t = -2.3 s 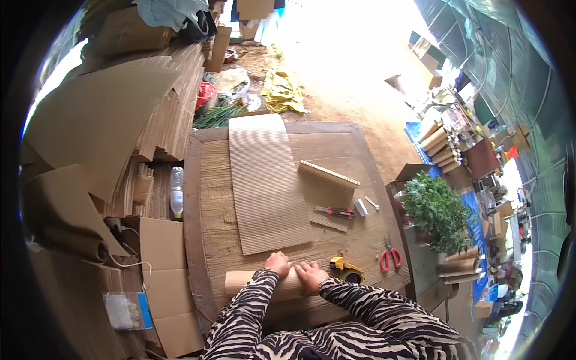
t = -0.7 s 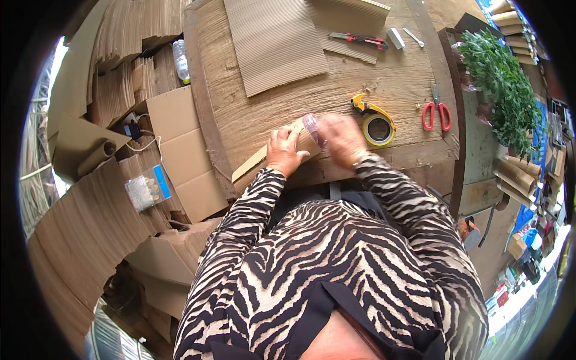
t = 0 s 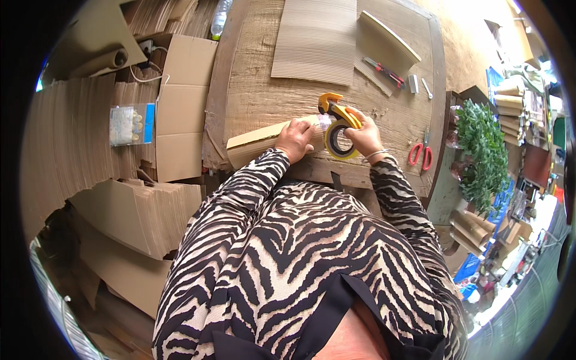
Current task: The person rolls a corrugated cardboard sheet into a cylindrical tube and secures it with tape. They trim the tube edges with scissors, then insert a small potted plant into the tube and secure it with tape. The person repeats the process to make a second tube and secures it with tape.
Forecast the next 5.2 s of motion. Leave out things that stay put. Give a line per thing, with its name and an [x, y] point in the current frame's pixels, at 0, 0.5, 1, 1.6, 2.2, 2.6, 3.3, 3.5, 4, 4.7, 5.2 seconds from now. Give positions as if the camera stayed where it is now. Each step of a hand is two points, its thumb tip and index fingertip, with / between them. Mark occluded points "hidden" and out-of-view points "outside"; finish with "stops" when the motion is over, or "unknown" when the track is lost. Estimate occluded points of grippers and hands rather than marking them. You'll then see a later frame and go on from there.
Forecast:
rolled corrugated cardboard tube: [275, 140] [273, 143] [276, 142] [273, 136] [276, 115] [261, 99] [256, 67] [259, 61] [256, 123] [240, 114] [216, 92]
yellow tape dispenser: [339, 128] [320, 124] [327, 135] [322, 152] [315, 126] [312, 121] [302, 77] [311, 104] [311, 134] [304, 134] [257, 77]
left hand: [310, 149]/[315, 129] [313, 149]/[314, 128] [315, 149]/[316, 123] [310, 149]/[310, 110] [295, 101]/[295, 80] [296, 114]/[292, 76] [290, 77]/[287, 42] [287, 70]/[286, 40] [280, 107]/[283, 98] [264, 110]/[256, 77] [241, 80]/[237, 58]
right hand: [345, 130]/[347, 108] [320, 124]/[326, 108] [327, 140]/[340, 118] [323, 173]/[332, 143] [316, 147]/[323, 121] [314, 145]/[321, 116] [304, 101]/[312, 73] [310, 125]/[316, 100] [315, 152]/[314, 125] [308, 155]/[304, 124] [266, 97]/[264, 74]

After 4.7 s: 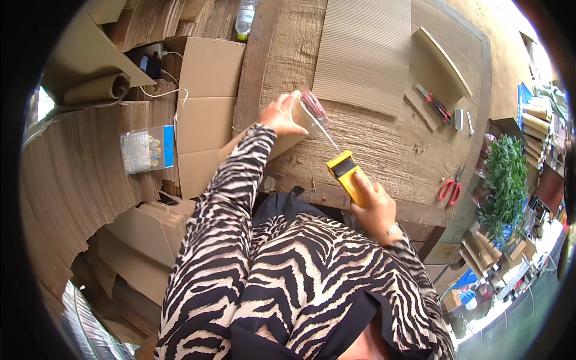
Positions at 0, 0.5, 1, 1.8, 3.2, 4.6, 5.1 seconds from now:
rolled corrugated cardboard tube: [275, 135] [246, 105] [249, 98] [272, 140] [305, 133] [320, 113] [310, 142]
yellow tape dispenser: [349, 178] [300, 101] [313, 111] [320, 136] [401, 175] [364, 206] [351, 195]
left hand: [303, 133]/[295, 91] [276, 93]/[272, 65] [281, 97]/[268, 58] [308, 136]/[301, 100] [341, 158]/[353, 118] [359, 131]/[363, 96] [345, 165]/[347, 126]
right hand: [350, 199]/[351, 169] [309, 124]/[307, 96] [320, 132]/[318, 109] [327, 162]/[327, 135] [406, 193]/[416, 165] [366, 208]/[371, 188] [357, 199]/[350, 178]

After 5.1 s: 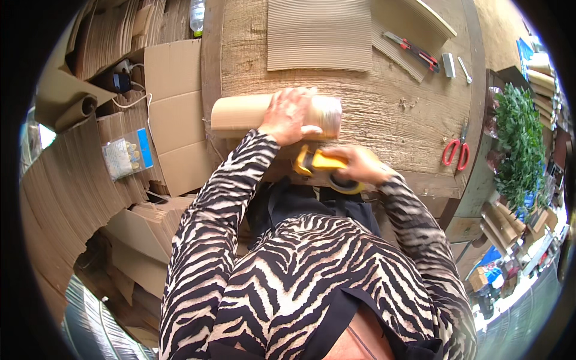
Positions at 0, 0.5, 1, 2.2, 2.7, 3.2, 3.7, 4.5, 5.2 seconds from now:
rolled corrugated cardboard tube: [274, 116] [276, 135] [274, 114] [286, 87] [286, 84] [347, 95] [364, 149] [359, 190] [343, 152]
yellow tape dispenser: [329, 168] [354, 133] [365, 113] [392, 187] [396, 171] [406, 170] [436, 148] [411, 173] [391, 186]
left hand: [318, 135]/[312, 92] [307, 157]/[290, 111] [329, 140]/[328, 94] [269, 96]/[263, 75] [237, 85]/[232, 64] [329, 64]/[334, 49] [370, 120]/[372, 105] [365, 137]/[372, 135] [322, 170]/[319, 172]
right hand: [337, 172]/[326, 149] [372, 140]/[353, 124] [369, 119]/[363, 97] [389, 196]/[400, 172] [398, 185]/[402, 172] [402, 178]/[413, 155] [436, 164]/[455, 134] [412, 195]/[431, 152] [403, 196]/[398, 160]

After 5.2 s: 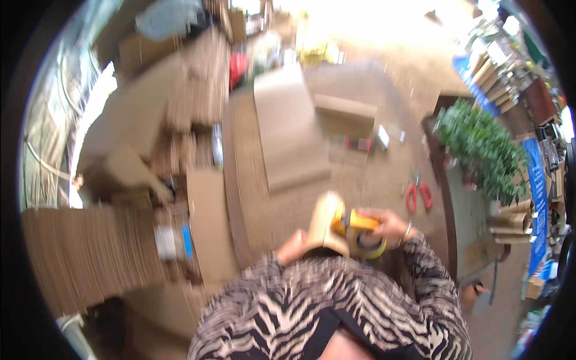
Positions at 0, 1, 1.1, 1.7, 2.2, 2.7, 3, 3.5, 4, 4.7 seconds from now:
rolled corrugated cardboard tube: [327, 227] [302, 221] [297, 224] [287, 222] [276, 226] [281, 222] [269, 231] [272, 222] [272, 224] [273, 227]
yellow tape dispenser: [359, 231] [342, 237] [324, 226] [298, 226] [285, 224] [284, 223] [280, 219] [283, 213] [282, 209] [295, 230]
left hand: [315, 242]/[315, 245] [282, 238]/[283, 234] [281, 241]/[279, 233] [277, 243]/[278, 238] [272, 253]/[271, 239] [265, 240]/[265, 237] [256, 234]/[257, 225] [250, 228]/[252, 218] [253, 226]/[255, 222] [256, 245]/[257, 234]
right hand: [370, 234]/[357, 213] [349, 228]/[334, 212] [336, 218]/[321, 203] [318, 217]/[302, 206] [305, 211]/[288, 206] [298, 213]/[280, 205] [286, 209]/[271, 199] [284, 204]/[268, 195] [286, 204]/[270, 194] [325, 221]/[306, 210]

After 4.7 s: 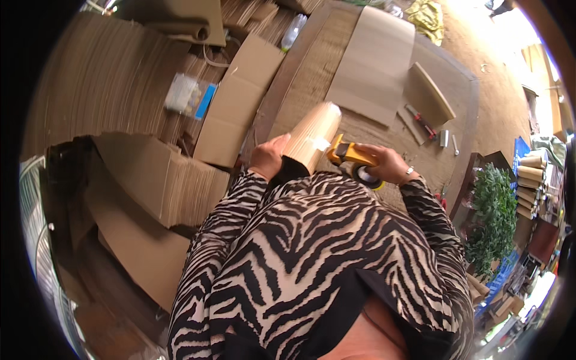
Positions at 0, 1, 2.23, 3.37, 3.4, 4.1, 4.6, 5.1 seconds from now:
rolled corrugated cardboard tube: [310, 139] [292, 128] [323, 131] [352, 153] [353, 153] [337, 140] [341, 148] [346, 144]
yellow tape dispenser: [356, 161] [334, 133] [406, 190] stops
red-handled scissors: [441, 197] [441, 197] [436, 204] [364, 183] [364, 183] [365, 151] [378, 165] [379, 156]
left hand: [281, 148]/[288, 137] [263, 134]/[265, 128] [302, 107]/[297, 110] [342, 148]/[350, 124] [342, 148]/[350, 124] [353, 131]/[365, 120] [347, 129]/[350, 123] [335, 131]/[340, 121]
right hand: [369, 168]/[358, 146] [332, 137]/[343, 116] [429, 204]/[437, 202] [374, 195]/[384, 184] [374, 196]/[384, 184] [373, 169]/[386, 150] [377, 174]/[385, 172] [381, 166]/[389, 163]

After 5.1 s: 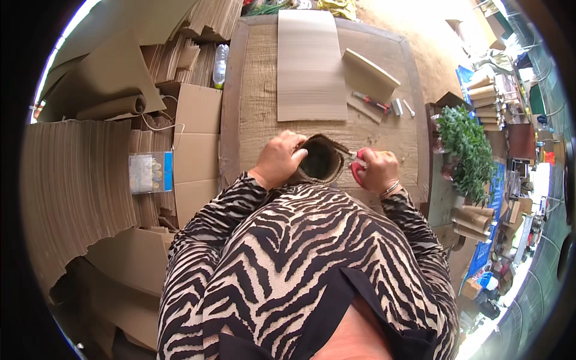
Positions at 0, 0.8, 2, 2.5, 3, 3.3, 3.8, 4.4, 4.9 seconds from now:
rolled corrugated cardboard tube: [320, 159] [306, 152] [307, 150] [312, 149] [313, 149] [318, 148] [316, 145] [313, 144] [321, 146]
red-handled scissors: [356, 160] [346, 147] [350, 144] [348, 145] [348, 144] [355, 148] [353, 147] [354, 147] [358, 145]
left hand: [305, 152]/[305, 141] [292, 135]/[299, 128] [293, 139]/[294, 131] [302, 133]/[303, 127] [303, 136]/[306, 130] [304, 137]/[303, 125] [302, 129]/[304, 122] [303, 124]/[305, 117] [315, 130]/[311, 119]
right hand: [356, 163]/[362, 157] [343, 155]/[352, 144] [351, 151]/[359, 139] [348, 149]/[356, 139] [349, 146]/[358, 135] [355, 149]/[364, 142] [348, 153]/[364, 142] [353, 151]/[364, 147] [362, 145]/[365, 141]

